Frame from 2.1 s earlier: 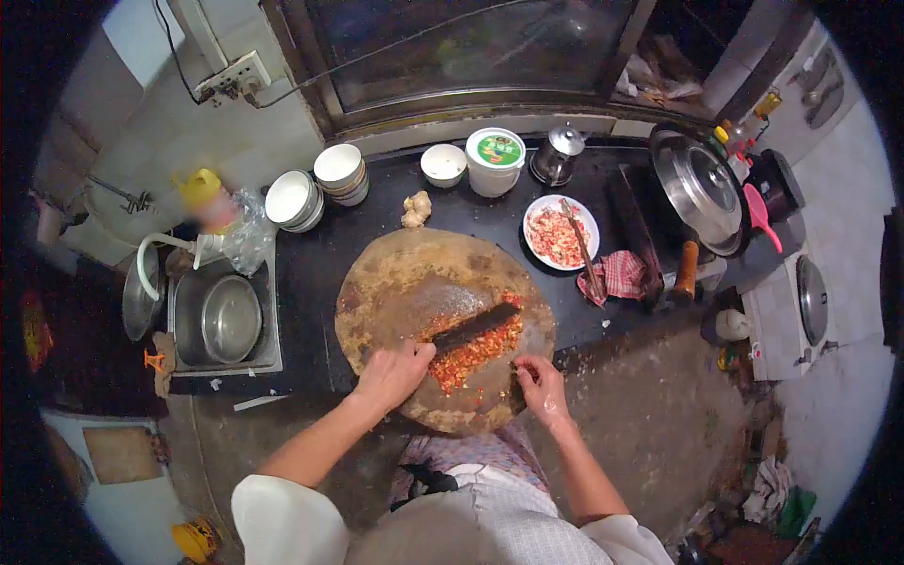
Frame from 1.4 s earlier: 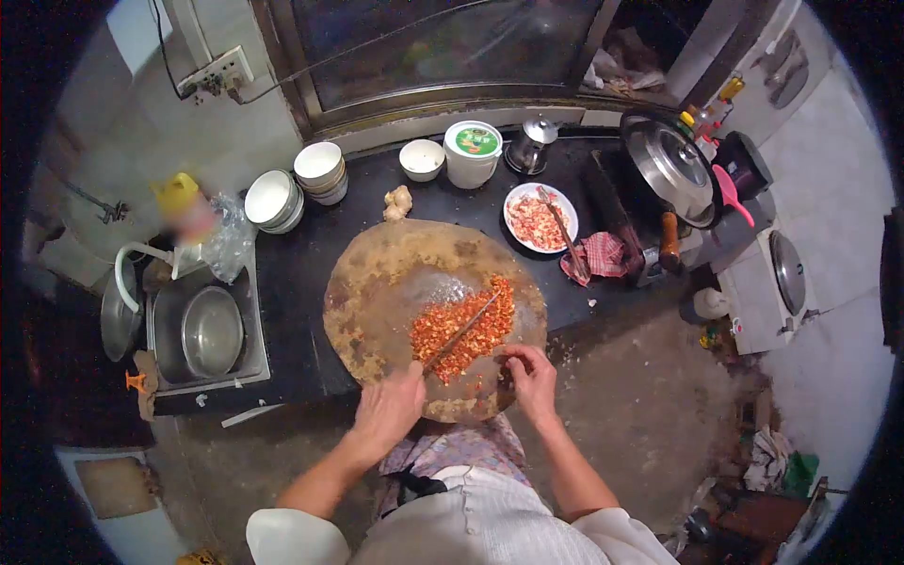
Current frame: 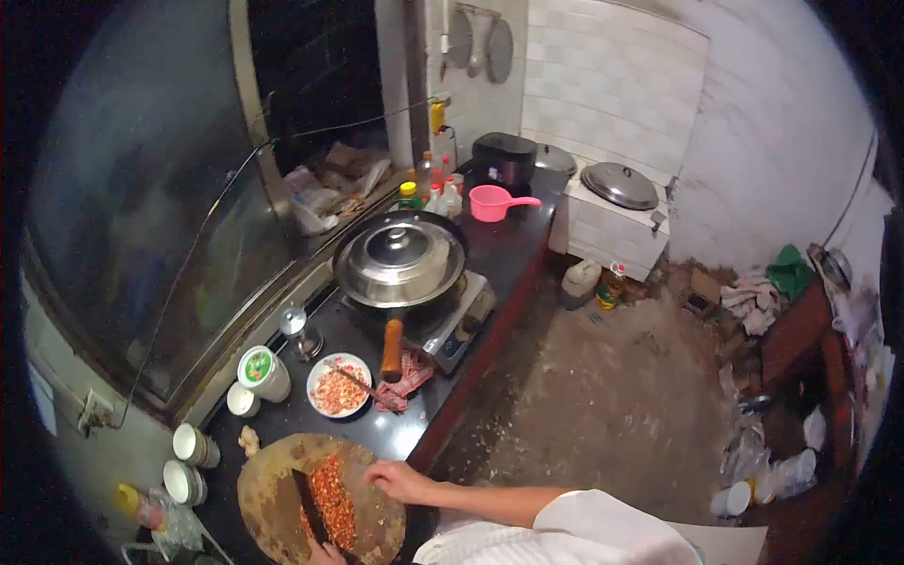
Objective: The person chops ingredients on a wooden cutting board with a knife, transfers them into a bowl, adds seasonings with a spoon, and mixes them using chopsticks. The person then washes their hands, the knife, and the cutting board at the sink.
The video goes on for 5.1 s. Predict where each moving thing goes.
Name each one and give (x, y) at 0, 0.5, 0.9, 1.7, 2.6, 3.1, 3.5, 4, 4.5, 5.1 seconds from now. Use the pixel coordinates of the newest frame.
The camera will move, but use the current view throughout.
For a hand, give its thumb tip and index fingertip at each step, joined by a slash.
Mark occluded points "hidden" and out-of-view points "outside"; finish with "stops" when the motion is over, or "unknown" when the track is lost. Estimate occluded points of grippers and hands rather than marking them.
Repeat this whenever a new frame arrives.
dark cleaver: (311, 507) (324, 503) (336, 503) (323, 504) (321, 511) (333, 536) (295, 511) (307, 506) (304, 498) (299, 514)
chopped red chili and garlic: (331, 501) (331, 501) (331, 501) (317, 512) (307, 511) (307, 511) (307, 511) (307, 511) (298, 525) (298, 518)
left hand: (328, 544)/(312, 537) (341, 537)/(322, 525) (358, 538)/(340, 536) (348, 543)/(344, 546) (338, 550)/(335, 553) outside/(315, 564) (305, 551)/(303, 555) (323, 548)/(319, 549) (333, 531)/(325, 531) (327, 548)/(325, 552)
right hand: (377, 482)/(368, 478) (376, 488)/(366, 489) (375, 491)/(367, 494) (370, 466)/(364, 467) (362, 484)/(358, 484) (372, 485)/(368, 484) (371, 495)/(367, 493) (368, 488)/(364, 486) (374, 472)/(370, 471) (356, 491)/(352, 491)

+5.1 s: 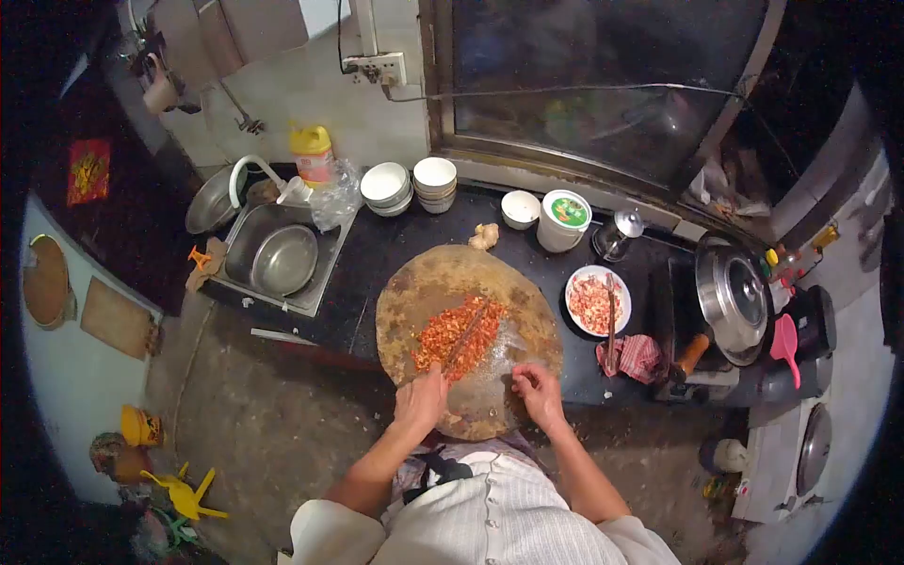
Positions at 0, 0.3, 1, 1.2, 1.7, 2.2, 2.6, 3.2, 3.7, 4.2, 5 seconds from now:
dark cleaver: (465, 336) (472, 339) (400, 343) (437, 330) (476, 346) (478, 376) (469, 337) (481, 334) (501, 330) (498, 333) (448, 327)
chopped red chili and garlic: (458, 336) (458, 336) (458, 336) (470, 336) (471, 341) (471, 341) (472, 325) stops
left hand: (442, 380)/(433, 377) (448, 381)/(440, 375) (404, 382)/(405, 387) (429, 371)/(422, 374) (453, 383)/(444, 384) (444, 402)/(438, 395) (428, 359)/(421, 352) (439, 370)/(432, 367) (460, 370)/(453, 369) (459, 374)/(451, 372) (424, 366)/(416, 360)

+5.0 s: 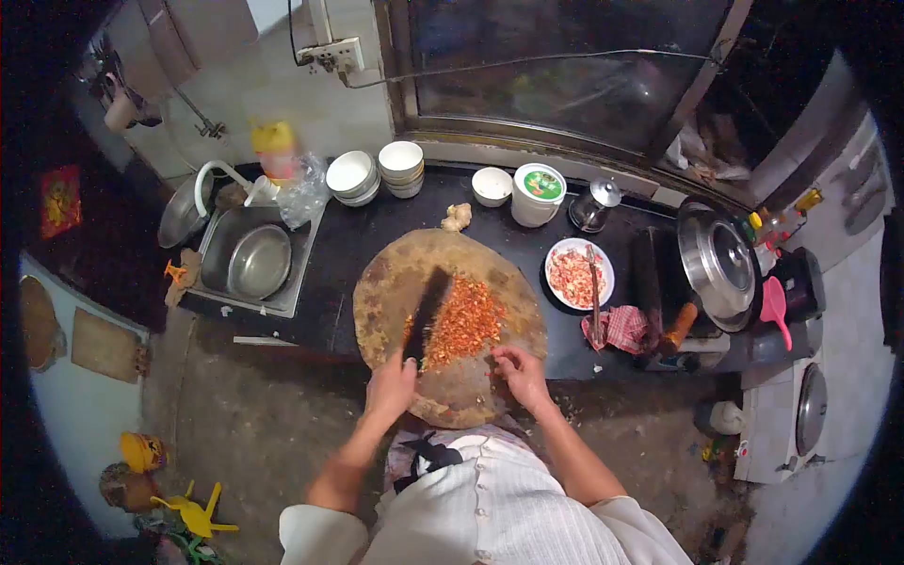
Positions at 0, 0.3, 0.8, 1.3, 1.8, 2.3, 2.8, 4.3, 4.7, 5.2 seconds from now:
dark cleaver: (427, 315) (365, 342) (445, 312) (469, 325) (425, 284) (467, 321) (475, 335) (469, 331) (457, 320) (469, 327)
chopped red chili and garlic: (460, 319) (460, 319) (460, 319) (460, 319) (460, 319) (462, 338) (464, 332) stops
left hand: (406, 359)/(397, 353) (376, 379)/(378, 383) (431, 360)/(422, 358) (438, 371)/(429, 369) (398, 323)/(391, 320) (412, 324)/(414, 317) (435, 372)/(427, 367) (446, 372)/(436, 367) (426, 367)/(416, 364) (435, 369)/(426, 369)
right hand: (499, 359)/(494, 355) (508, 362)/(502, 358) (500, 364)/(496, 361) (511, 360)/(507, 357) (520, 366)/(516, 362) (518, 383)/(515, 378) (518, 376)/(514, 373) (533, 373)/(529, 368) (516, 371)/(512, 368) (511, 372)/(507, 367)

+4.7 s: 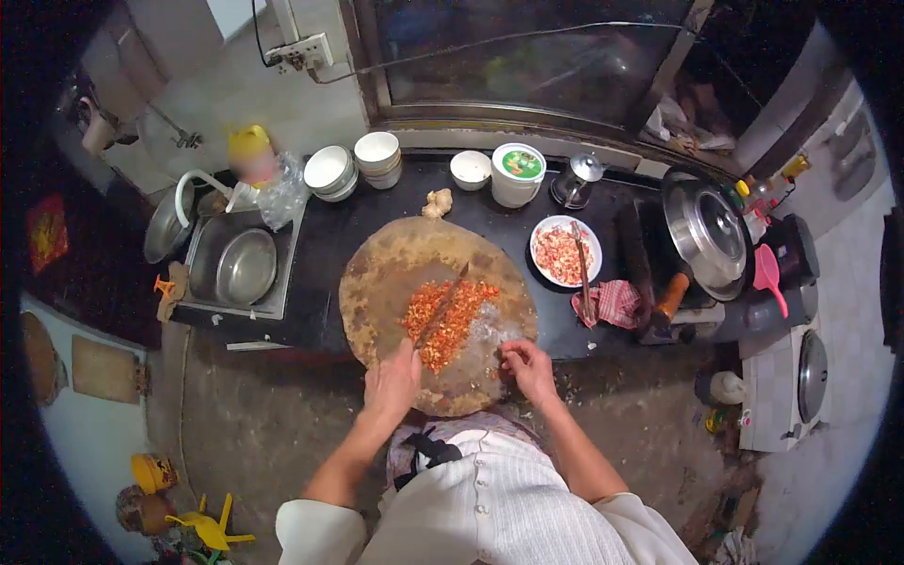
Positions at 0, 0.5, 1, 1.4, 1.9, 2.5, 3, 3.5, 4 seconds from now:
dark cleaver: (442, 307) (455, 312) (446, 306) (458, 314) (457, 315) (448, 311) (426, 298) (438, 288) (452, 314)
chopped red chili and garlic: (445, 319) (445, 319) (445, 319) (445, 319) (445, 319) (446, 304) (442, 307) (443, 313) (425, 322)
left hand: (415, 356)/(405, 354) (424, 358)/(416, 359) (417, 354)/(408, 353) (431, 356)/(422, 355) (427, 358)/(419, 356) (406, 343)/(399, 338) (393, 336)/(384, 333) (397, 308)/(393, 303) (400, 297)/(401, 292)
right hand: (508, 354)/(504, 351) (503, 355)/(499, 350) (502, 354)/(497, 351) (498, 355)/(494, 351) (504, 356)/(500, 352) (508, 360)/(503, 354) (471, 354)/(464, 343) (492, 376)/(491, 369) (499, 383)/(498, 375)

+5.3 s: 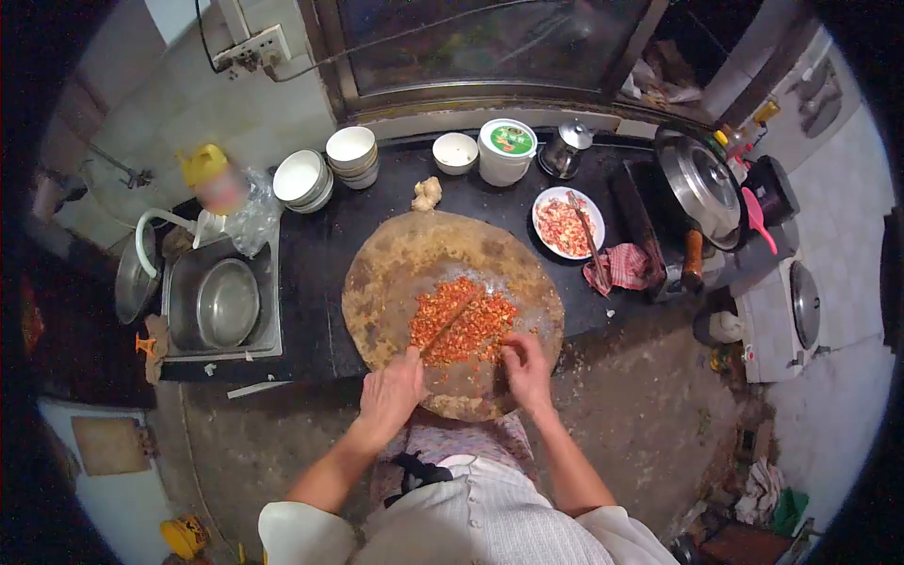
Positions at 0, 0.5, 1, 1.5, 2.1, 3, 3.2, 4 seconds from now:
dark cleaver: (448, 325) (454, 315) (404, 311) (472, 317) (462, 308) (493, 325) (501, 318) (505, 356)
left hand: (420, 366)/(410, 363) (426, 361)/(415, 360) (405, 366)/(395, 369) (458, 370)/(448, 372) (446, 364)/(435, 364) (472, 373)/(460, 374) (475, 377)/(464, 378) (482, 400)/(471, 397)
right hand: (510, 349)/(510, 338) (522, 328)/(517, 325) (528, 319)/(519, 316) (523, 319)/(516, 317) (529, 318)/(523, 314) (539, 317)/(531, 314) (546, 313)/(538, 310) (565, 310)/(559, 306)

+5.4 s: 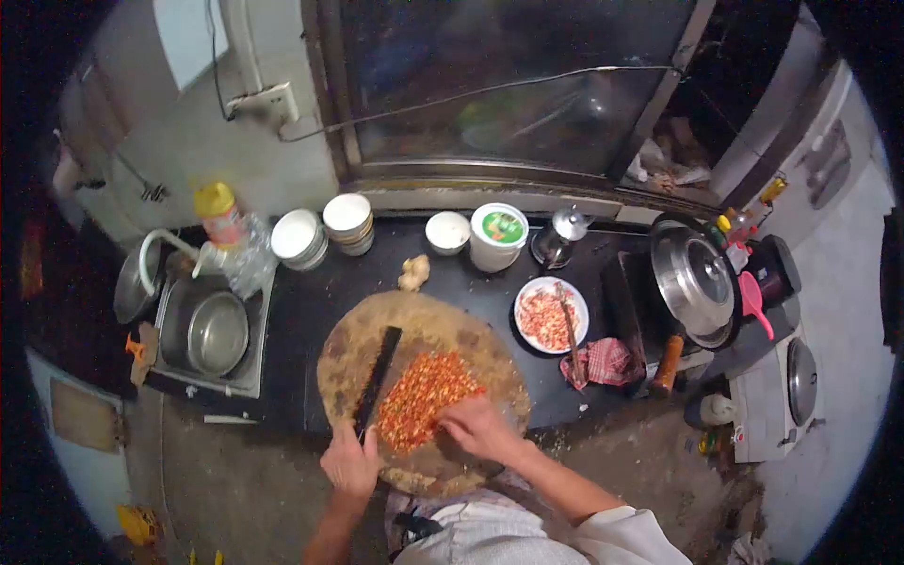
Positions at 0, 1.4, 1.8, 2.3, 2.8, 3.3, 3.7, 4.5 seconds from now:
dark cleaver: (376, 379) (388, 392) (392, 404) stops
white tub lid with green label: (499, 226) (466, 209) (375, 326) (365, 331) stops
white bowl: (295, 234) (295, 234) (295, 234) (295, 234) (295, 234) (297, 232) (290, 193) (273, 246)
white bowl: hidden hidden hidden hidden hidden hidden (295, 238) (272, 303)
left hand: (370, 429)/(354, 423) (391, 446)/(375, 425) (451, 449)/(456, 412) (354, 515)/(356, 467) (158, 445)/(188, 417) (265, 294)/(270, 296) (278, 245)/(274, 250) (255, 314)/(251, 310)
right hand: (452, 424)/(444, 418) (487, 223)/(495, 218) (408, 351)/(398, 340) (411, 336)/(410, 320) (310, 250)/(321, 249) (315, 230)/(325, 237) (313, 201)/(313, 209) (295, 254)/(297, 262)

